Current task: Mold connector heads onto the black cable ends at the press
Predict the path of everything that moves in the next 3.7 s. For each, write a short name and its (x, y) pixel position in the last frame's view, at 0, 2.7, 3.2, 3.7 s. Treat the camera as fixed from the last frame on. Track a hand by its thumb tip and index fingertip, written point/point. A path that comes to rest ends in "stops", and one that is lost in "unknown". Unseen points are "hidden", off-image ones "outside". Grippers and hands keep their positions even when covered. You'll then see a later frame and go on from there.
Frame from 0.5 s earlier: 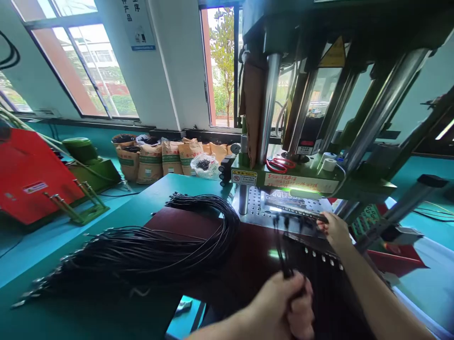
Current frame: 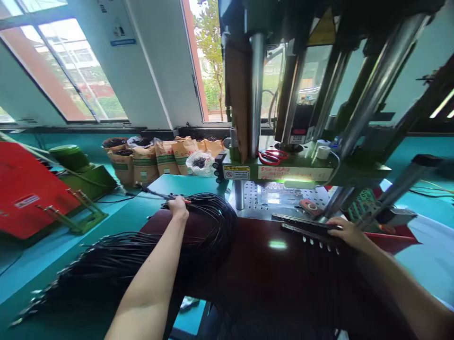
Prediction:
bunch of black cables with metal plugs: (321, 267) (286, 215) (287, 221) (287, 221)
left hand: (183, 191)/(181, 194) (290, 209)/(290, 212) (274, 196)/(274, 194) (281, 197)/(279, 196)

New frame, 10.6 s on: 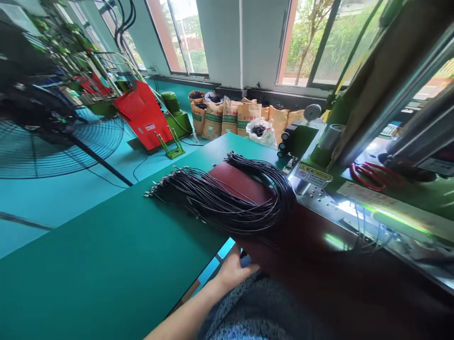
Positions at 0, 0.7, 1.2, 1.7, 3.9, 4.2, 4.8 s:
bunch of black cables with metal plugs: hidden (211, 225) (225, 242) (214, 247) outside outside outside
left hand: (254, 265)/(250, 245) (183, 204)/(184, 207) (188, 211)/(198, 223) (209, 233)/(210, 233) outside unknown

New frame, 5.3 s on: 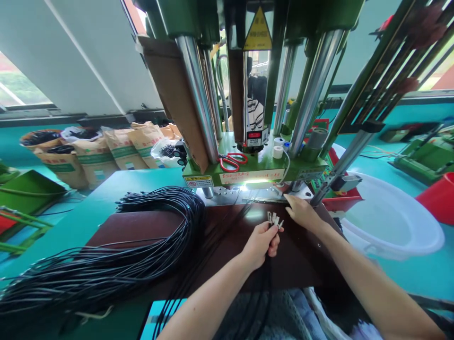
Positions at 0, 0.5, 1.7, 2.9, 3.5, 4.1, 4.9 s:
long metal fixture bar: hidden (283, 223) (296, 222) (291, 223) (287, 225) (286, 226) (283, 226)
bunch of black cables with metal plugs: (271, 238) (268, 250) (278, 250) (276, 248) stops
left hand: (283, 223)/(282, 231) (286, 238)/(278, 240) (296, 240)/(289, 243) (289, 233)/(284, 241) (283, 229)/(277, 237) (284, 227)/(277, 236) (276, 225)/(272, 236)
right hand: (288, 204)/(281, 197) (298, 245)/(290, 239) (308, 241)/(299, 229) (304, 243)/(298, 228) (302, 243)/(295, 230) stops

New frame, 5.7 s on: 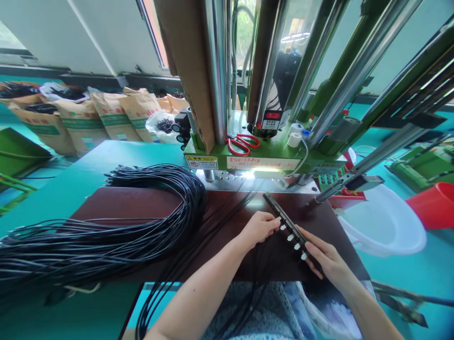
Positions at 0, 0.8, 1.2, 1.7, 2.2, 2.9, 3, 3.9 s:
long metal fixture bar: (286, 219) (286, 212) (286, 204) stops
bunch of black cables with metal plugs: (275, 241) (280, 238) (289, 231) stops
left hand: (282, 220)/(277, 229) (279, 216)/(279, 220) (250, 196)/(240, 189) (256, 189)/(250, 178) stops
right hand: (305, 241)/(295, 226) (306, 228)/(297, 216) (305, 218)/(302, 214) (310, 210)/(304, 207) stops

